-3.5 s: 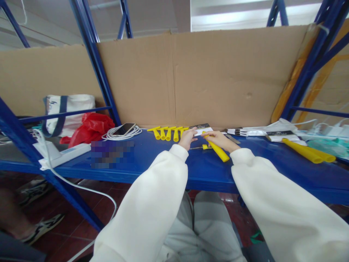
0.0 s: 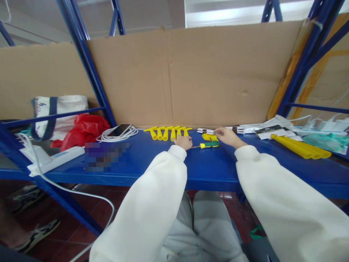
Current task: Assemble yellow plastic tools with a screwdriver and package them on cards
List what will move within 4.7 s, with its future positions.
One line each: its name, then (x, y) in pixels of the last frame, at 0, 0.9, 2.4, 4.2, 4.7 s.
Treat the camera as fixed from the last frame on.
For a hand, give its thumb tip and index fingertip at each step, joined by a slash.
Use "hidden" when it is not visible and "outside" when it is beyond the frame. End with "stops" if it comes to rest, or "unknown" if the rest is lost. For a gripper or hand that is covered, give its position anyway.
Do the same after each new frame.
yellow T-shaped scraper handle: (185, 132) (184, 128) (202, 137) (198, 139) (198, 139)
left hand: (192, 143)/(194, 140) (181, 130)/(184, 125) (197, 142)/(203, 132) (198, 143)/(202, 138) (197, 142)/(201, 137)

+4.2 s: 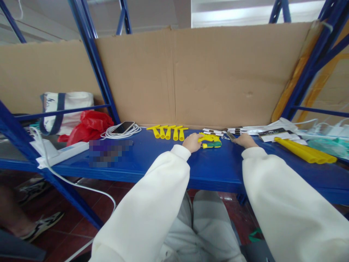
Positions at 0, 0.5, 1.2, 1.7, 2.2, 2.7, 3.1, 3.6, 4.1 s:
silver metal blade: hidden (220, 125) (208, 133) (210, 133) (211, 132) (209, 135) stops

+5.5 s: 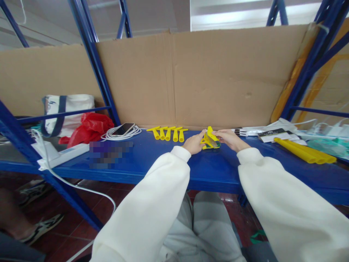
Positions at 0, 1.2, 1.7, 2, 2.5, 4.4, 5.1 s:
small yellow clamp plate: (212, 134) (207, 136) (208, 135) (210, 140) stops
left hand: (203, 144)/(206, 130) (203, 144)/(205, 129) (204, 143)/(209, 135) (204, 143)/(208, 138) (204, 144)/(209, 140) stops
right hand: (208, 133)/(214, 136) (208, 138)/(213, 137) (207, 137)/(212, 135) (227, 136)/(223, 134) (228, 141)/(221, 138) unknown

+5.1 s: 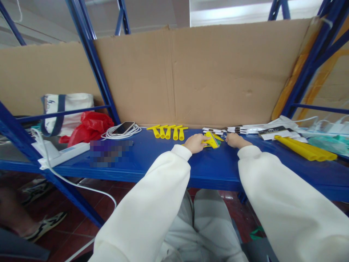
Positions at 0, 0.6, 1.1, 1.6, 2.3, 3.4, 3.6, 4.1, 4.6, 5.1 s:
yellow T-shaped scraper handle: (207, 140) (207, 140) (207, 140) (207, 140) (208, 143) (208, 139) (208, 138) (205, 134) (189, 129) (193, 146)
small yellow clamp plate: (212, 139) (211, 139) (212, 139) (211, 139) (214, 142) (212, 136) (212, 135) (209, 133) (191, 114) (199, 128)
left hand: (205, 144)/(210, 139) (205, 144)/(210, 139) (205, 144)/(210, 138) (205, 143)/(210, 138) (208, 144)/(213, 141) (206, 140)/(210, 135) (205, 140)/(209, 131) (201, 137)/(206, 129) (195, 122)/(195, 123) (202, 135)/(201, 133)
right hand: (227, 141)/(225, 141) (228, 139)/(225, 140) (228, 139)/(226, 140) (227, 139)/(224, 142) (209, 134)/(211, 136) (209, 132)/(210, 134) (208, 132)/(210, 136) (220, 129)/(217, 133) (231, 139)/(225, 138) (230, 138)/(228, 140)

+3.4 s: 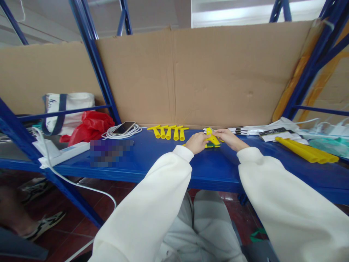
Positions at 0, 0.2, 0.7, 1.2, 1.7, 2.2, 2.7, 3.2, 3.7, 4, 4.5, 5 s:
yellow T-shaped scraper handle: (209, 140) (209, 139) (206, 135) (190, 130) (194, 147) (194, 150) (194, 150) (195, 150) (195, 150) (193, 148) stops
small yellow clamp plate: (213, 137) (213, 136) (210, 134) (192, 115) (200, 128) (204, 133) (204, 133) (204, 132) (203, 132) (199, 131) (196, 131) (195, 132)
green and yellow screwdriver: (211, 146) (211, 146) (211, 146) (211, 146) (211, 146) (211, 146) (211, 146) (211, 146) (211, 146) (210, 145) (212, 134) (220, 125)
left hand: (207, 141)/(211, 136) (206, 141)/(210, 131) (202, 138)/(207, 130) (196, 122)/(196, 123) (203, 136)/(202, 134) (205, 140)/(205, 139) (205, 140)/(205, 139) (206, 140)/(206, 139) (206, 139)/(207, 138) (203, 138)/(202, 135) (201, 137)/(199, 134) (199, 138)/(198, 135)
right hand: (210, 133)/(211, 135) (209, 133)/(211, 137) (220, 130)/(218, 133) (232, 140)/(226, 139) (231, 140)/(229, 141) (229, 139)/(227, 142) (225, 135)/(223, 137) (210, 136)/(211, 137) (207, 135)/(209, 132) (212, 143)/(213, 141) (212, 128)/(217, 132) (226, 115)/(230, 122)

